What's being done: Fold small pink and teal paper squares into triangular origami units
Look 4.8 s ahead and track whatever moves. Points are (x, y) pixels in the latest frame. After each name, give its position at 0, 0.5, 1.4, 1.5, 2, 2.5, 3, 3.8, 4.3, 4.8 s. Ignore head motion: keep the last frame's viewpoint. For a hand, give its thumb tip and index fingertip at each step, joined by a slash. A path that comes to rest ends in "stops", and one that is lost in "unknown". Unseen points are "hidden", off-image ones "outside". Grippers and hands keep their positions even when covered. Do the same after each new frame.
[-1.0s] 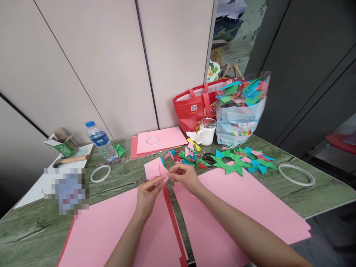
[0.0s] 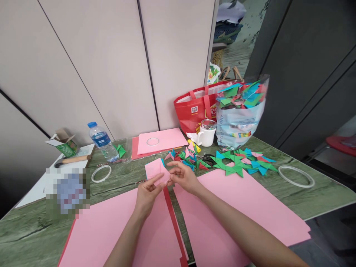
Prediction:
pink folded origami unit: (163, 175) (162, 174) (166, 190) (166, 190) (167, 194) (163, 182) (165, 179) (165, 186) (165, 185) (165, 181)
left hand: (166, 184)/(164, 174) (163, 181)/(157, 167) (165, 181)/(166, 188) (165, 181)/(166, 188) (166, 182)/(164, 193) (158, 177)/(161, 185) (160, 178)/(163, 182) (162, 179)/(163, 187) (162, 178)/(162, 189) (160, 177)/(161, 183)
right hand: (169, 177)/(168, 167) (169, 174)/(169, 173) (166, 178)/(168, 183) (166, 178)/(168, 182) (166, 179)/(168, 183) (166, 181)/(168, 175) (169, 174)/(171, 169) (165, 180)/(168, 182) (167, 177)/(167, 179) (168, 175)/(170, 177)

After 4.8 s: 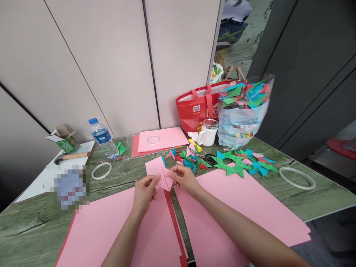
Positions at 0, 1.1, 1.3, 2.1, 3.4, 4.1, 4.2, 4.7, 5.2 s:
pink folded origami unit: (165, 179) (164, 180) (168, 186) (165, 176) stops
left hand: (160, 175)/(162, 181) (161, 177)/(159, 186) (165, 181)/(161, 188) (163, 178)/(165, 176) (163, 180)/(161, 177) (164, 180)/(162, 178) (164, 180)/(161, 178) (164, 180)/(160, 177) (166, 182)/(160, 171)
right hand: (169, 173)/(170, 175) (166, 176)/(169, 176) (165, 180)/(166, 179) (170, 175)/(167, 173) (167, 178)/(167, 178) (167, 177)/(168, 178) (167, 178)/(168, 178) (167, 178)/(171, 175) (166, 181)/(167, 176)

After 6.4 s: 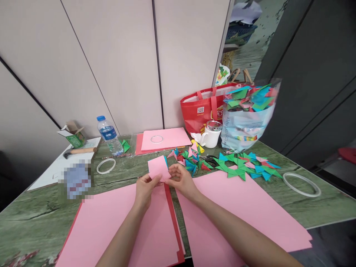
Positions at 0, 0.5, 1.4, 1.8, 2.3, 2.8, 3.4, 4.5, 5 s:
pink folded origami unit: (164, 174) (165, 174) (166, 176) (166, 179) (169, 180) (166, 176) (167, 177) (170, 176) (169, 178)
left hand: (163, 176)/(162, 174) (163, 176)/(159, 168) (166, 178)/(165, 177) (166, 178)/(165, 178) (171, 181)/(172, 183) (166, 177)/(166, 177) (168, 180)/(166, 178) (172, 180)/(171, 187) (174, 182)/(173, 191)
right hand: (165, 182)/(168, 173) (167, 179)/(167, 171) (168, 177)/(167, 176) (169, 174)/(171, 173) (169, 173)/(168, 173) (167, 178)/(163, 173) (167, 176)/(169, 177) (169, 174)/(167, 174) (168, 178)/(169, 180)

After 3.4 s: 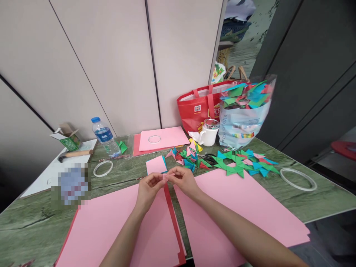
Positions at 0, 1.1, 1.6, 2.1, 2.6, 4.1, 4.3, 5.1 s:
pink folded origami unit: (165, 178) (169, 176) (167, 179) (165, 176) (166, 174) (171, 163) stops
teal paper squares: (165, 161) (165, 161) (165, 161) (165, 161) (165, 161) (149, 162) stops
left hand: (167, 181)/(165, 178) (171, 180)/(170, 187) (173, 183)/(172, 192) (169, 179)/(167, 190) (158, 177)/(159, 178) (159, 178)/(154, 164) (157, 176)/(155, 162) (155, 178)/(157, 163)
right hand: (166, 177)/(168, 177) (167, 175)/(166, 174) (167, 179)/(168, 180) (168, 176)/(171, 177) (167, 173)/(170, 181) (163, 171)/(157, 168) (162, 173)/(156, 170) (157, 177)/(155, 168)

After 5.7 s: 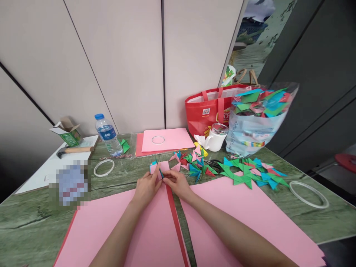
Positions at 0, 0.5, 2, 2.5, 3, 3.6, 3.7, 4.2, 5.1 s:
pink paper square: (155, 171) (155, 169) (157, 170) (141, 160) (142, 160) (157, 172) (155, 168) (148, 169) (136, 162)
teal paper squares: (154, 165) (164, 167) (170, 155) (161, 169) (162, 170) (160, 166) (160, 165) (154, 163) (166, 164)
small stack of pink paper squares: (164, 166) hidden hidden hidden hidden (167, 169) (165, 174) (161, 171) (158, 169)
left hand: (160, 180)/(159, 165) (160, 178)/(158, 166) (158, 179)/(161, 177) (137, 169)/(139, 167) (138, 170)/(139, 164) (158, 180)/(158, 166) (154, 177)/(156, 165) (150, 174)/(151, 167) (137, 169)/(140, 177)
right hand: (164, 179)/(161, 174) (165, 177)/(166, 168) (179, 165)/(175, 161) (171, 173)/(165, 171) (172, 172)/(168, 168) (170, 173)/(167, 163) (171, 173)/(166, 165) (166, 173)/(163, 169) (165, 181)/(164, 169)

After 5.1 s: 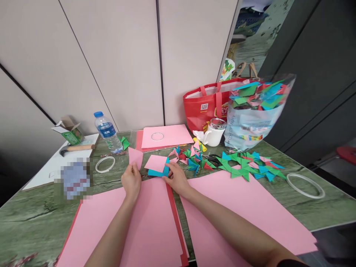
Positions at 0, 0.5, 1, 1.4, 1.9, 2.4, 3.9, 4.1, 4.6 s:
pink paper square: (135, 158) (144, 157) (160, 164) (157, 174) (158, 168) (158, 170) (160, 171) stops
left hand: (136, 164)/(140, 172) (142, 166)/(146, 166) (155, 168)/(152, 158) (153, 168)/(154, 162) (154, 167)/(153, 156) (159, 170)/(154, 162) (157, 169)/(155, 169) (157, 169)/(155, 169) (159, 171)/(158, 170)
right hand: (164, 176)/(163, 164) (166, 171)/(165, 164) (171, 166)/(169, 163) (167, 177)/(158, 170) (165, 170)/(167, 174) (165, 170)/(169, 171) (165, 169)/(165, 165) stops

